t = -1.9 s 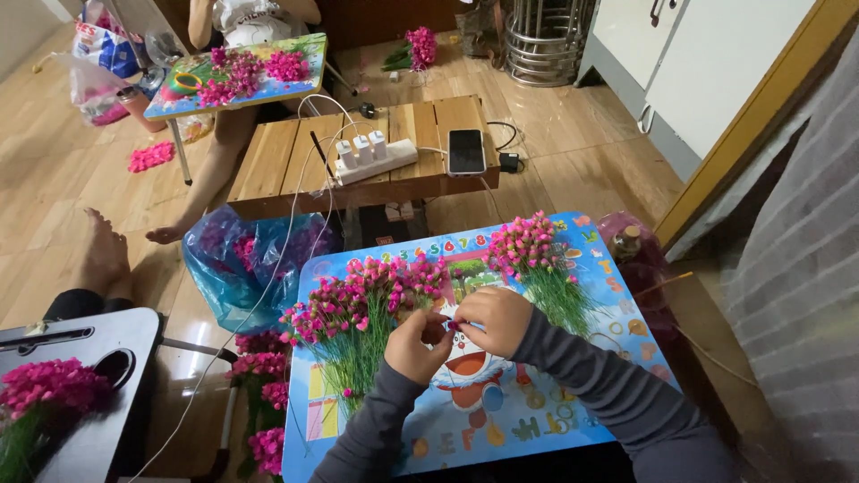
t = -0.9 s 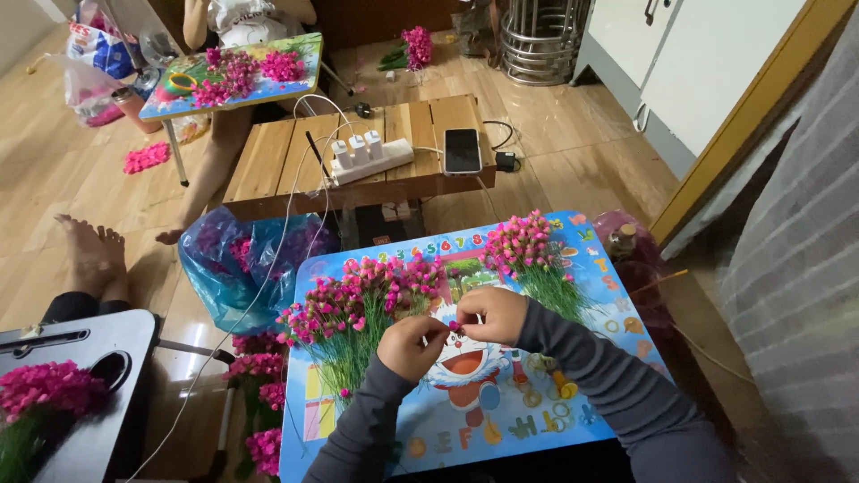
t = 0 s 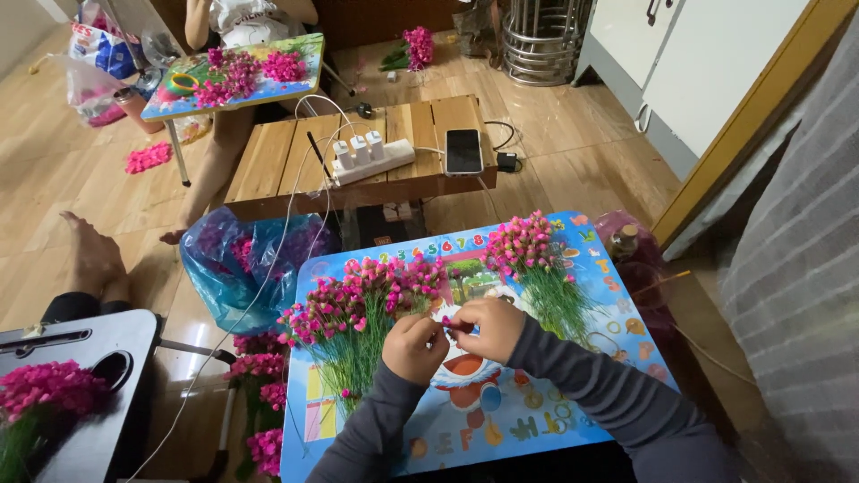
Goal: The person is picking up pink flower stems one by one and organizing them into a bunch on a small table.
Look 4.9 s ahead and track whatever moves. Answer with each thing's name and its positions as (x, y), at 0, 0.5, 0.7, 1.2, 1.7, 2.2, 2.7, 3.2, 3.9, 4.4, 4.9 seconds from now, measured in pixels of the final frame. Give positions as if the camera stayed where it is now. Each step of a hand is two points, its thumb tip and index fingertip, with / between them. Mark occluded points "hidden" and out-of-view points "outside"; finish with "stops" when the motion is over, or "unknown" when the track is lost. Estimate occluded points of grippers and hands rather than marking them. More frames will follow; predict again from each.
left hand: (437, 329)/(440, 337) (443, 324)/(446, 324) (450, 342)/(450, 318) (448, 337)/(446, 329) (448, 335)/(450, 321) (445, 335)/(447, 330) (453, 345)/(456, 344) (445, 335)/(449, 335) (443, 338)/(447, 341) (443, 339)/(451, 353) (450, 350)/(453, 345)
right hand: (458, 335)/(461, 336) (460, 321)/(457, 327) (457, 322)/(459, 333) (456, 329)/(460, 328) (454, 321)/(468, 337) (449, 323)/(464, 344) (464, 337)/(472, 340) (453, 316)/(463, 327) (449, 329)/(453, 338) (454, 343)/(459, 336) (460, 330)/(450, 310)

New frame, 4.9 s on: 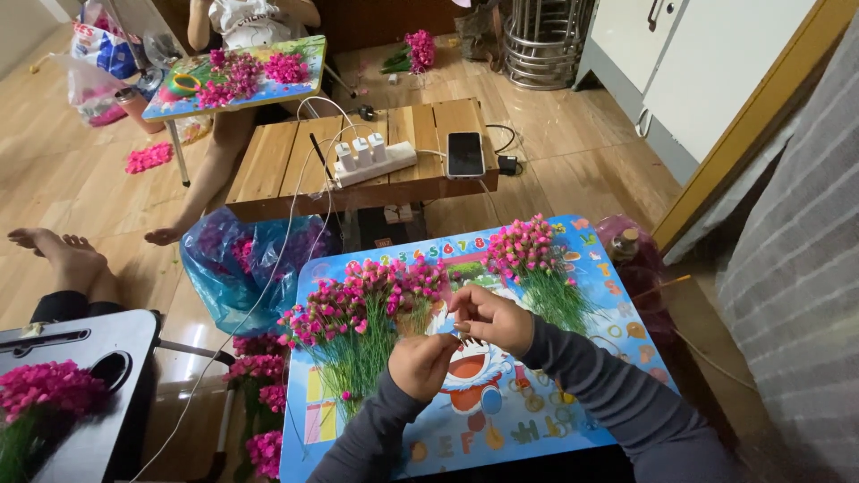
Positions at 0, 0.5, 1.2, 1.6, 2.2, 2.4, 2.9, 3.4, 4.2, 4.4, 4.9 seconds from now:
single pink flower stem: (459, 335) (463, 337) (466, 335) (463, 331) (466, 335) (462, 335) (459, 327) (462, 334) (472, 336) (477, 322) (478, 325)
left hand: (453, 349)/(455, 344) (450, 350)/(454, 344) (449, 354)/(455, 350) (449, 354)/(454, 348) (457, 348)/(461, 340) (454, 350)/(459, 344) (451, 342)/(455, 341) (454, 343)/(453, 341) (460, 350)/(443, 362) (456, 349)/(433, 364) (462, 358)/(453, 373)
right hand: (463, 329)/(452, 309) (467, 337)/(470, 341) (479, 326)/(471, 333) (465, 325)/(478, 334) (472, 337)/(481, 334) (470, 338)/(475, 335) (465, 327)/(470, 310) (463, 339)/(470, 337) (477, 333)/(481, 330) (487, 320)/(493, 316) (480, 327)/(478, 318)

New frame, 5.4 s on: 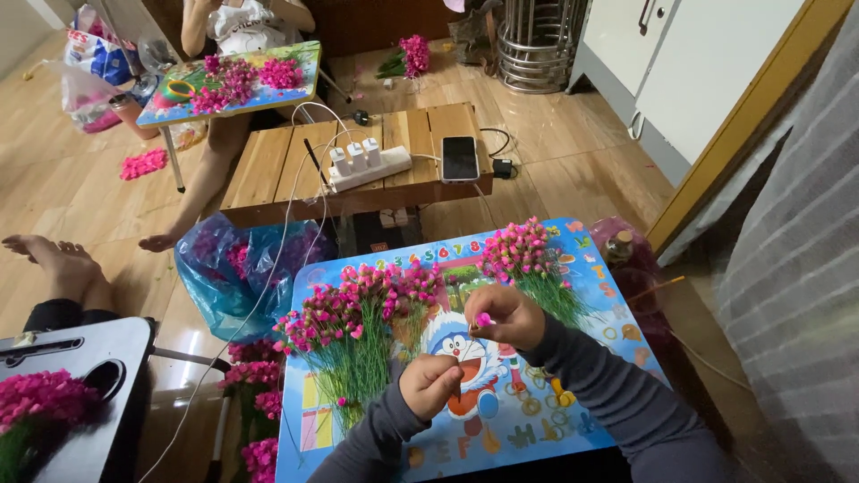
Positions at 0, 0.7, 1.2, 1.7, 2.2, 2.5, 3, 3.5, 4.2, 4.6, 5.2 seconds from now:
single pink flower stem: (475, 333) (481, 336) (476, 305) (548, 245) hidden hidden hidden hidden hidden hidden hidden
bunch of pink flowers with green stems: (529, 268) (529, 268) (529, 268) (529, 268) (529, 268) (529, 268) (529, 268) (529, 256) (588, 206) (601, 216) (667, 213)
left hand: (461, 371)/(453, 393) (462, 373)/(455, 401) (478, 362)/(468, 377) (495, 380)/(482, 381) (498, 376)/(481, 382) (497, 373)/(480, 381) (504, 382)/(502, 360) (540, 432)/(547, 381) (527, 356)/(511, 328) (545, 319)/(542, 307) (531, 321)/(536, 303)
right hand: (472, 337)/(480, 327) (476, 340)/(484, 329) (483, 289)/(484, 286) (541, 234)/(549, 237) (564, 291)/(567, 277) (561, 262)/(570, 259) (522, 290)/(566, 266) (528, 282)/(547, 265) (551, 246)/(557, 235) (555, 248)/(558, 241) (570, 254)/(569, 240)

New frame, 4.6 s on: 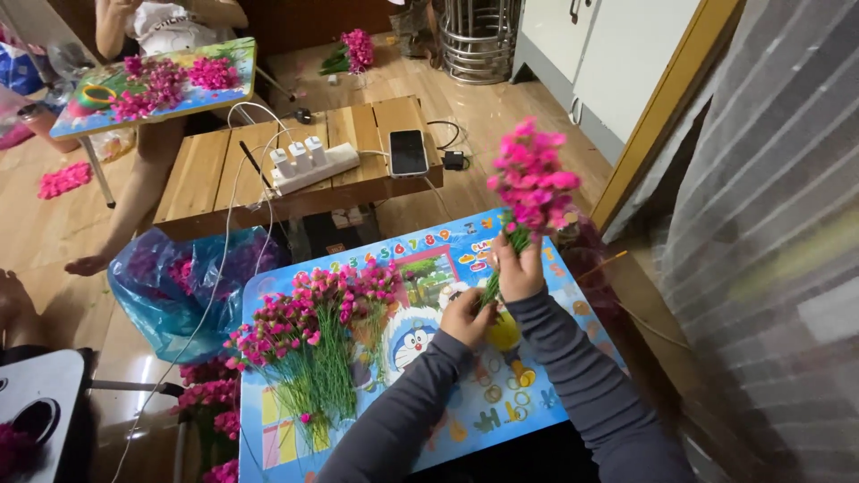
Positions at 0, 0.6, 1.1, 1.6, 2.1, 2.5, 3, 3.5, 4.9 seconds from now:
bunch of pink flowers with green stems: (525, 207) (557, 202) (565, 205) (555, 209) (540, 225) (495, 257) (533, 232) (486, 241) (527, 238)
left hand: (500, 309)/(496, 297) (486, 312)/(490, 294) (478, 305)/(475, 304) (474, 298)/(471, 298) (494, 324)/(471, 260) (492, 302)/(486, 281) (501, 301)/(486, 276) (460, 316)/(454, 295) (480, 315)/(471, 304)
right hand: (501, 239)/(503, 232) (512, 244)/(511, 230) (524, 225)/(520, 225) (517, 235)/(509, 253) (487, 256)/(495, 258) (469, 267)/(476, 259) (483, 265)/(490, 259) (458, 254)/(468, 251) (482, 252)/(485, 260)

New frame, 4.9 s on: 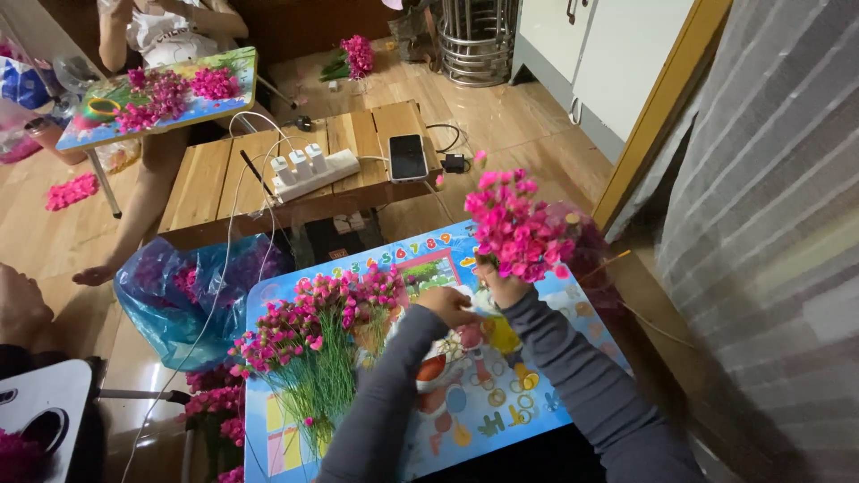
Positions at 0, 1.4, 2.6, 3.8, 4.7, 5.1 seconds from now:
bunch of pink flowers with green stems: (515, 241) (472, 262) (484, 265) (494, 248) (502, 246) (497, 261)
left hand: (478, 317)/(469, 307) (477, 285)/(465, 253) (479, 187)/(478, 167) (441, 224)/(449, 207) (463, 276)/(442, 238) (489, 312)/(478, 297)
right hand: (477, 254)/(480, 262) (454, 271)/(457, 232) (450, 289)/(451, 265) (455, 254)/(459, 237) (475, 265)/(479, 254) (485, 294)/(487, 265)

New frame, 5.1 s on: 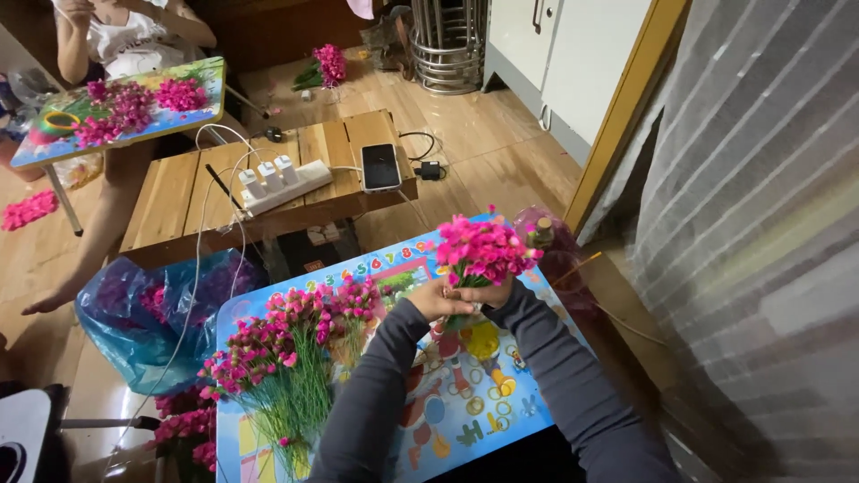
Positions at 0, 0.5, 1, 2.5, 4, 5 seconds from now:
bunch of pink flowers with green stems: (476, 264) (477, 267) (483, 254) (472, 270) (446, 282) (427, 279)
left hand: (470, 315)/(459, 300) (480, 301)/(473, 291) (459, 269)/(449, 254) (456, 317)/(444, 267) (475, 298)/(477, 267) (449, 280)/(453, 265)
right hand: (466, 297)/(466, 269) (464, 296)/(468, 274) (506, 316)/(518, 301) (451, 286)/(458, 271) (435, 333)/(420, 292) (407, 252)/(382, 223)

